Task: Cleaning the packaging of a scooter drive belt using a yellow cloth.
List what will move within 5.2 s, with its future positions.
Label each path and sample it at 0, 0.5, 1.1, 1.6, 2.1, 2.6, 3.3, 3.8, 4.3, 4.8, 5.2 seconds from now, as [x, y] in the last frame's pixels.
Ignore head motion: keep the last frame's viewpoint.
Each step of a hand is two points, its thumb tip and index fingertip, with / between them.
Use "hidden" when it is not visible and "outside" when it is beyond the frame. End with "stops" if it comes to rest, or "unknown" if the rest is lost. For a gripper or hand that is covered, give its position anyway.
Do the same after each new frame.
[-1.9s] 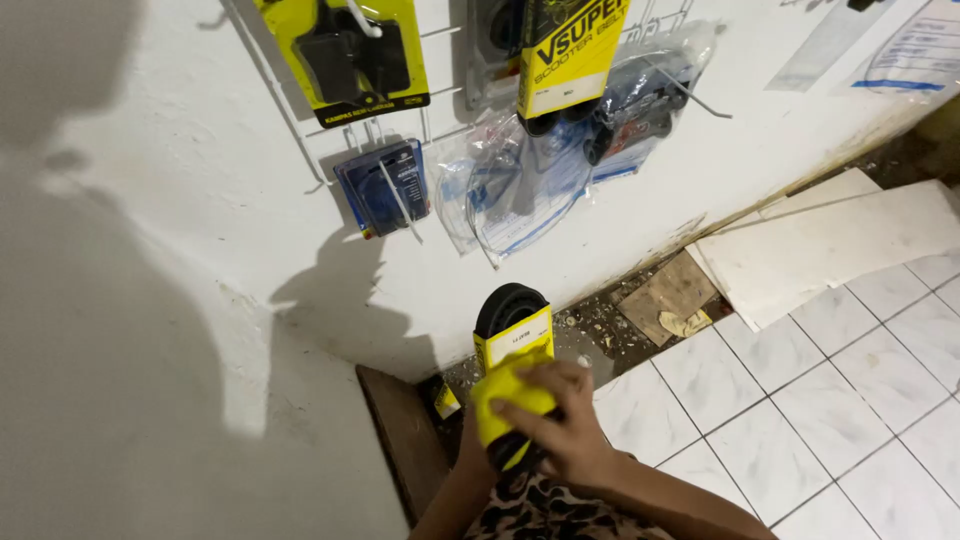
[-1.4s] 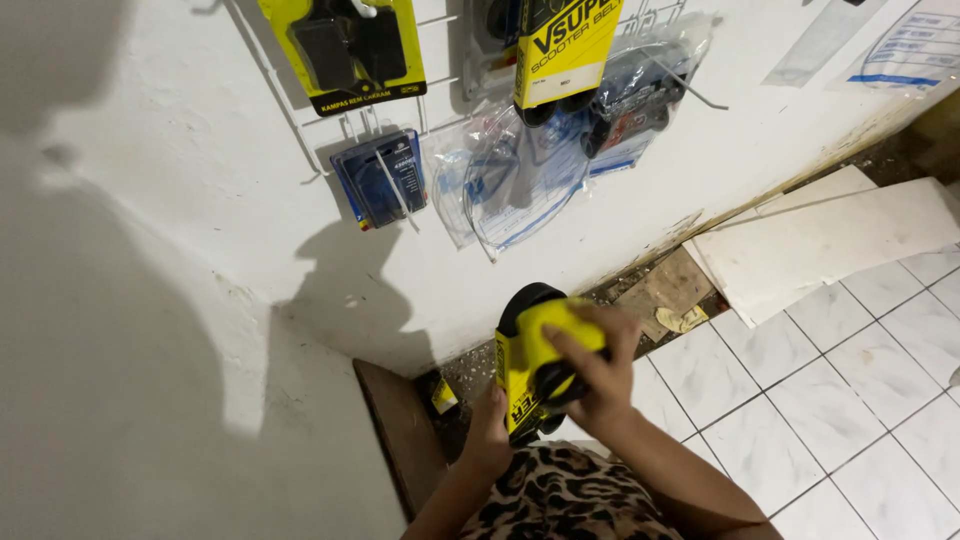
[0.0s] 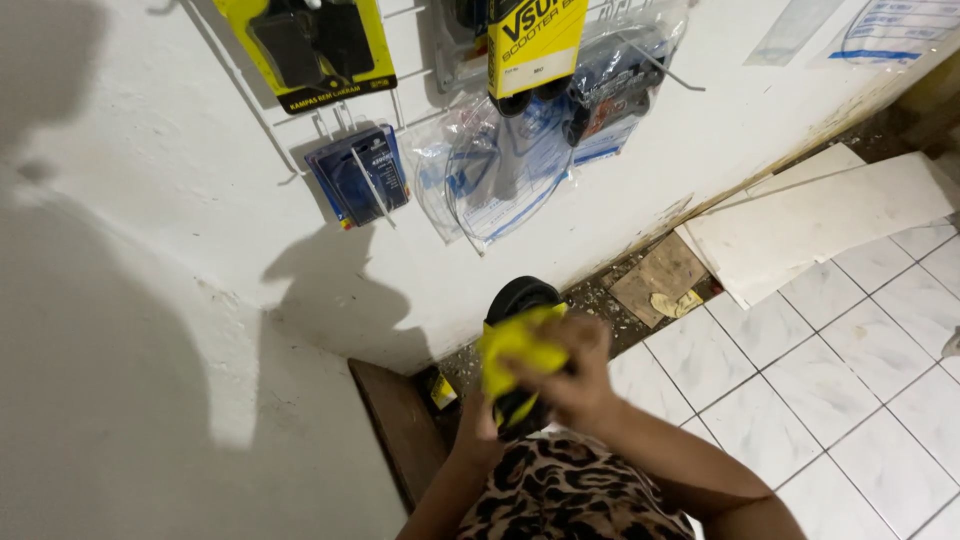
scooter drive belt in yellow and black sleeve: [522, 353] [522, 371] [527, 343] [520, 367] [510, 369] [525, 337] [507, 357] [489, 338] [458, 342] stops
yellow cloth with black edge: [523, 360] [561, 335] [516, 390] [569, 332] [544, 348] [507, 393] [568, 336] [522, 392] [539, 378] [537, 389] [518, 389]
left hand: [517, 400]/[519, 373] [498, 388]/[520, 378] [494, 388]/[512, 366] [491, 388]/[508, 362] [481, 383]/[501, 359] [491, 378]/[514, 349] [508, 405]/[474, 378] [492, 386]/[472, 342] [422, 369]/[460, 326] [446, 385]/[452, 338] [489, 391]/[459, 370]
right hand: [497, 359]/[503, 359] [522, 360]/[549, 313] [474, 422]/[494, 391] [525, 360]/[558, 312] [505, 368]/[531, 344] [500, 402]/[484, 391] [553, 347]/[563, 313] [523, 413]/[510, 381] [537, 406]/[529, 362] [533, 407]/[535, 364] [521, 421]/[518, 365]

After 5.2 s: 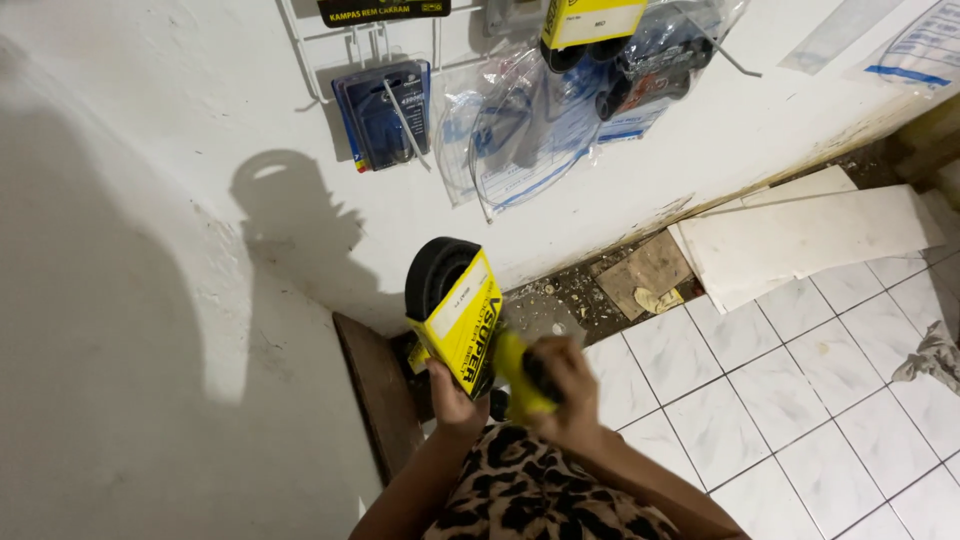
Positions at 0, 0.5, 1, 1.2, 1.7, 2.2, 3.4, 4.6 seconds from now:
scooter drive belt in yellow and black sleeve: [459, 321] [459, 314] [464, 344] [479, 331] [505, 336] [508, 334] [523, 362] [574, 430]
yellow cloth with black edge: [525, 375] [499, 416] [609, 343] [597, 387] [565, 371] [546, 420] [600, 344] [659, 353]
left hand: [485, 372]/[457, 347] [423, 353]/[457, 330] [463, 388]/[466, 314] [462, 349]/[454, 286] [513, 365]/[475, 290] [505, 362]/[482, 299] [522, 380]/[503, 306] [570, 456]/[566, 357]
right hand: [526, 409]/[527, 351] [483, 428]/[487, 389] [592, 358]/[597, 329] [577, 407]/[583, 349] [562, 397]/[564, 336] [535, 430]/[531, 396] [586, 365]/[607, 317] [664, 386]/[646, 329]

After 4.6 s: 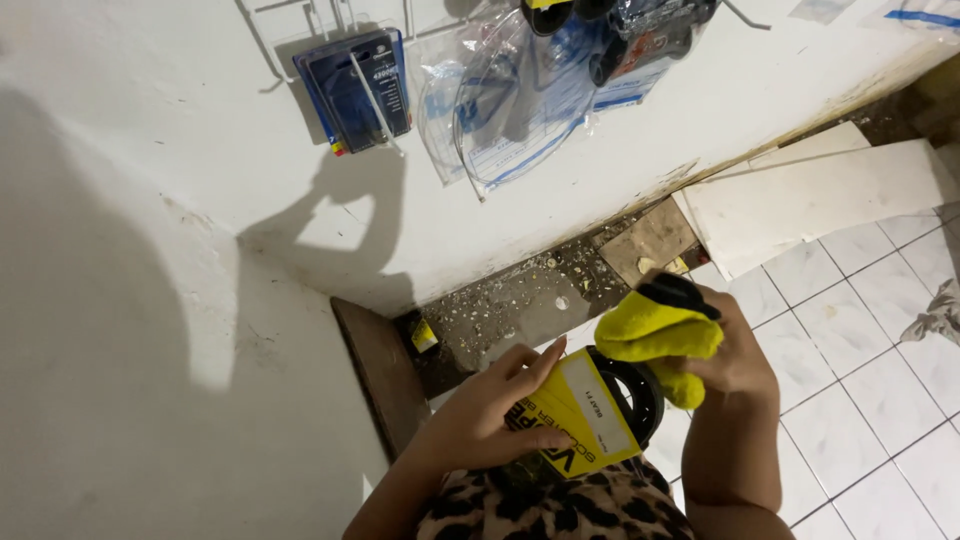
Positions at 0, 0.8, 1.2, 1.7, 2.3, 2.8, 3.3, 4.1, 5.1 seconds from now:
scooter drive belt in yellow and black sleeve: [570, 417] [539, 360] [538, 361] [540, 380] [552, 400] [562, 419] [566, 426] [577, 436] [570, 417]
yellow cloth with black edge: [660, 336] [654, 328] [643, 317] [635, 311] [624, 323] [597, 335] [584, 340] [573, 353] [656, 356]
left hand: [567, 444]/[562, 341] [544, 374]/[513, 295] [543, 383]/[516, 296] [541, 398]/[526, 313] [551, 425]/[547, 335] [558, 439]/[561, 355] [563, 448]/[563, 377] [567, 454]/[564, 398] [568, 433]/[556, 386]
right hand: [664, 369]/[647, 311] [642, 353]/[649, 297] [623, 331]/[636, 279] [633, 333]/[625, 270] [632, 347]/[596, 283] [609, 354]/[565, 303] [602, 351]/[587, 349] [597, 361]/[546, 344] [656, 391]/[634, 328]

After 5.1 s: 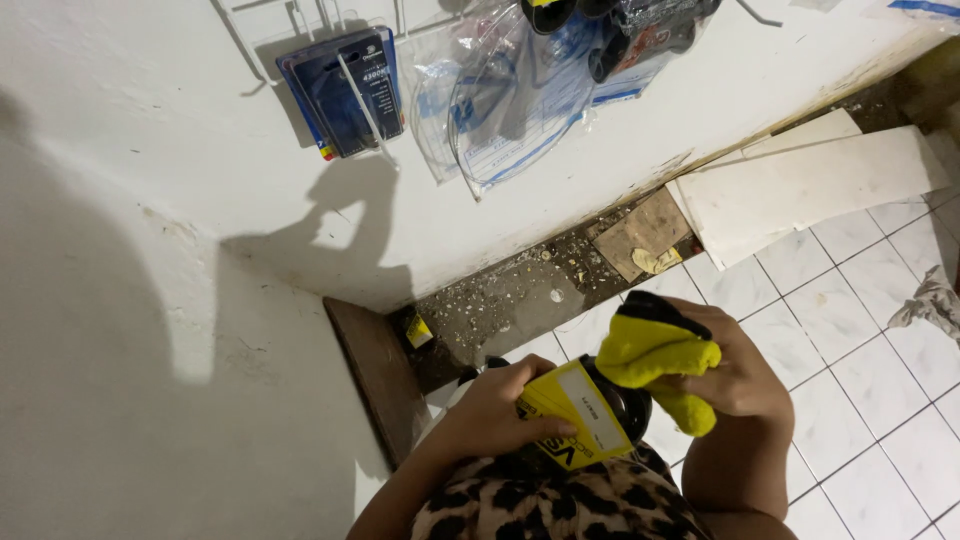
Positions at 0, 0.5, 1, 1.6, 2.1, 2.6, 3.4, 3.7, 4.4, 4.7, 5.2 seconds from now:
scooter drive belt in yellow and black sleeve: [570, 415] [542, 373] [520, 363] [486, 315] [455, 280] [450, 278] [436, 275] [440, 257] [447, 267] [447, 271] [459, 278]
yellow cloth with black edge: [657, 354] [623, 308] [601, 318] [572, 295] [525, 319] [525, 312] [494, 295] [488, 247] [460, 255] [463, 275] [471, 276]
left hand: [569, 432]/[556, 383] [538, 382]/[523, 345] [517, 364]/[503, 333] [483, 312]/[473, 293] [435, 302]/[425, 254] [430, 307]/[423, 242] [426, 303]/[424, 244] [400, 275]/[438, 256] [419, 292]/[458, 262] [434, 307]/[457, 271] [438, 310]/[466, 298]
right hand: [657, 389]/[635, 326] [607, 335]/[609, 282] [585, 345]/[594, 281] [562, 323]/[578, 253] [534, 353]/[542, 270] [521, 334]/[521, 288] [495, 323]/[496, 256] [483, 271]/[504, 198] [443, 263]/[454, 218] [439, 273]/[444, 251] [450, 283]/[478, 232]

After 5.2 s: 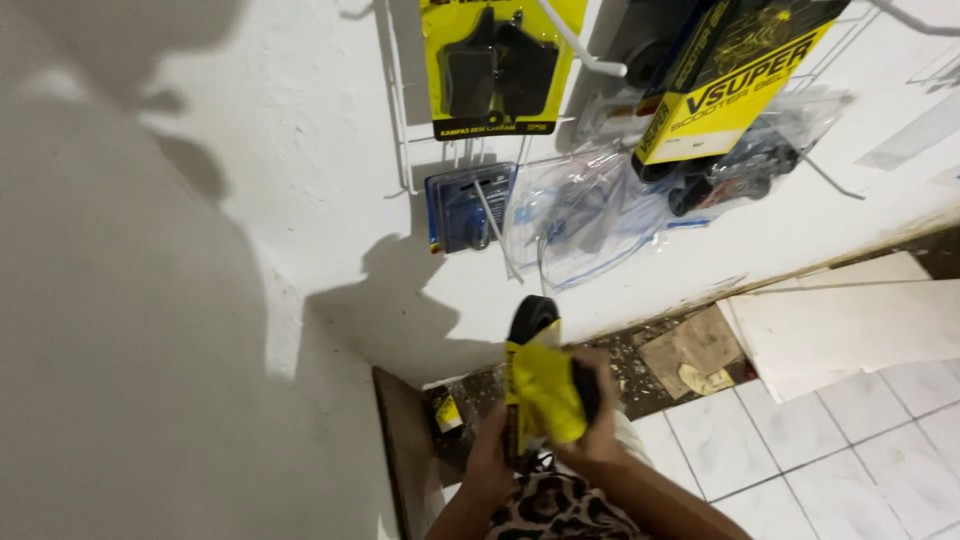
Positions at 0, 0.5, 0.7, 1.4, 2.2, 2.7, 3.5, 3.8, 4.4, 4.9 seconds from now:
scooter drive belt in yellow and black sleeve: [525, 382] [522, 369] [524, 372] [488, 373] [492, 379] [497, 382] [521, 400] [530, 392] [538, 385] [544, 409]
yellow cloth with black edge: [554, 393] [535, 417] [538, 413] [555, 430] [586, 420] [555, 468] [582, 389] [560, 429] [551, 430] [595, 382]
left hand: [502, 411]/[530, 403] [498, 423]/[518, 394] [497, 421]/[519, 396] [492, 423]/[499, 404] [447, 428]/[502, 392] [462, 436]/[503, 395] [490, 432]/[521, 402] [533, 461]/[534, 433] [515, 431]/[525, 402] [523, 438]/[531, 399]
right hand: [532, 395]/[566, 354] [505, 422]/[517, 422] [516, 420]/[525, 406] [536, 435]/[553, 411] [574, 437]/[583, 405] [546, 493]/[543, 460] [574, 394]/[586, 368] [539, 444]/[545, 413] [527, 441]/[547, 413] [569, 394]/[607, 360]

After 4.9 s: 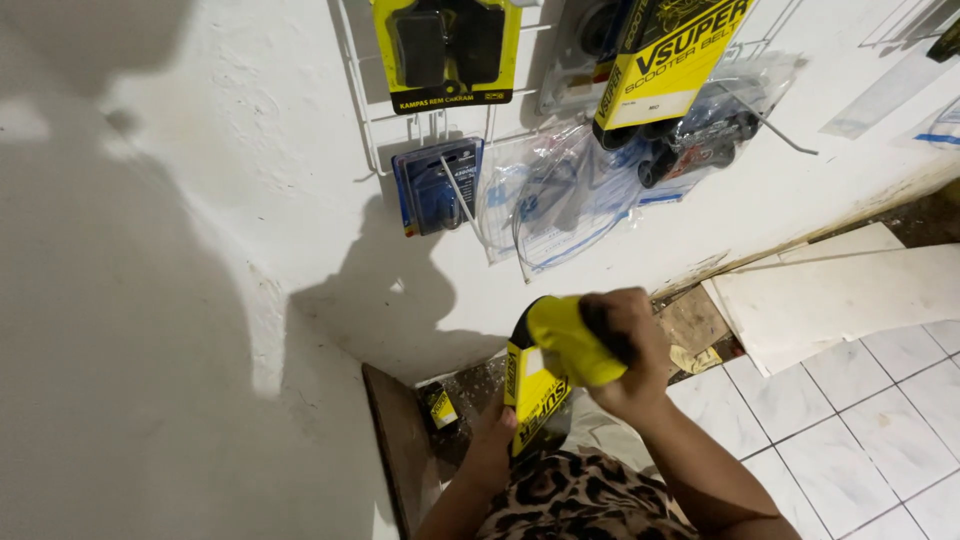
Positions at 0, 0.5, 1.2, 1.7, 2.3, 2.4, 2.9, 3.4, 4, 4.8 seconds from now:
scooter drive belt in yellow and black sleeve: [535, 384] [537, 386] [541, 386] [540, 390] [539, 389] [539, 391] [516, 384] [534, 390] [540, 395] [502, 375]
yellow cloth with black edge: [578, 339] [578, 356] [616, 325] [610, 336] [596, 349] [603, 341] [598, 344] [609, 363] [596, 360] [565, 405]
left hand: [515, 413]/[522, 376] [516, 416]/[529, 384] [514, 420]/[519, 379] [512, 418]/[523, 385] [514, 417]/[521, 380] [511, 419]/[523, 380] [474, 423]/[477, 401] [507, 424]/[525, 380] [513, 420]/[523, 384] [457, 400]/[492, 388]
right hand: [553, 354]/[588, 316] [553, 357]/[594, 336] [600, 340]/[636, 300] [595, 339]/[620, 304] [573, 356]/[609, 323] [585, 352]/[608, 316] [583, 359]/[639, 311] [584, 371]/[624, 347] [559, 372]/[602, 344] [544, 406]/[567, 387]

